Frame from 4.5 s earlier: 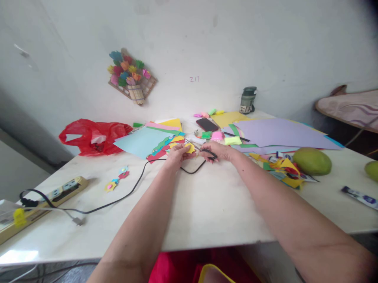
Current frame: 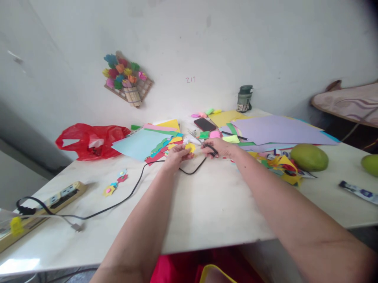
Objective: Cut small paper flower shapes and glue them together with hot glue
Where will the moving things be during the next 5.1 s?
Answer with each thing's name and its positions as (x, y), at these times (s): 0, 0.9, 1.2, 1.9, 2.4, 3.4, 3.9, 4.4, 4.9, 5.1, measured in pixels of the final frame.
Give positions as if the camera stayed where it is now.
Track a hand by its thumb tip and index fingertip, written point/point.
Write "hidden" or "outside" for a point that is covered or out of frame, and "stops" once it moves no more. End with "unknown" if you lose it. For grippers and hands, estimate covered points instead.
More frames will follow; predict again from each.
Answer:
black-handled scissors: (202, 143) (199, 133) (199, 134) (198, 136) (197, 144) (196, 148) stops
small yellow paper piece: (190, 147) (192, 147) (192, 146) (190, 145) (183, 142) stops
left hand: (192, 149)/(187, 151) (194, 150)/(191, 151) (189, 143)/(189, 148) (192, 147)/(188, 149) (186, 143)/(180, 146) stops
right hand: (201, 153)/(203, 150) (198, 147)/(197, 140) (198, 147)/(197, 140) (197, 148)/(196, 141) (196, 152)/(199, 152) (192, 155)/(198, 156) stops

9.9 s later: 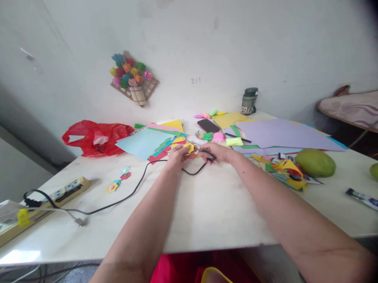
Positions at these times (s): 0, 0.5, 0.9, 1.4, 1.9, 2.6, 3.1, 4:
black-handled scissors: (200, 149) (200, 148) (200, 148) (200, 149) (200, 148) (201, 148) (208, 141) (206, 136)
right hand: (197, 155)/(201, 157) (197, 155)/(201, 158) (197, 155)/(201, 157) (197, 156)/(201, 157) (197, 155)/(201, 157) (198, 155)/(202, 155) (202, 151)/(206, 146) (203, 146)/(202, 139)

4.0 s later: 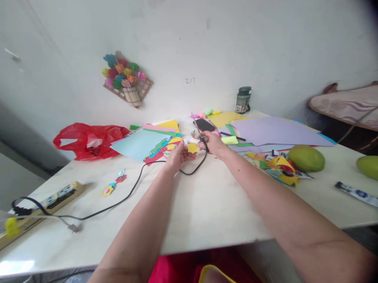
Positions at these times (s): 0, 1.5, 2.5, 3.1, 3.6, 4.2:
black-handled scissors: (201, 136) (198, 148) stops
small yellow paper piece: (192, 147) (184, 143) stops
right hand: (198, 146)/(197, 138) (196, 153)/(201, 156) stops

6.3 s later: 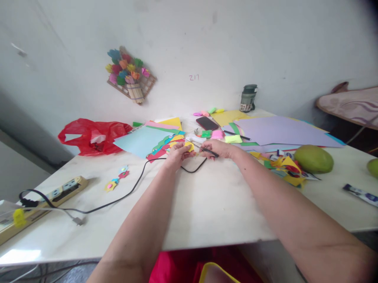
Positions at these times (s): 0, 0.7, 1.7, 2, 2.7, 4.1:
black-handled scissors: (201, 148) (201, 148) (202, 148) (201, 148) (201, 147) (205, 134)
small yellow paper piece: (189, 145) (190, 146) (191, 147) (191, 148) (193, 147) (198, 148)
left hand: (191, 146)/(190, 147) (192, 146)/(188, 148) (192, 146)/(189, 148) (193, 146)/(190, 148) (193, 145)/(191, 147) (199, 149)/(194, 150)
right hand: (198, 156)/(201, 155) (198, 156)/(200, 154) (199, 156)/(202, 155) (199, 155)/(202, 155) (197, 155)/(201, 154) (201, 145)/(202, 138)

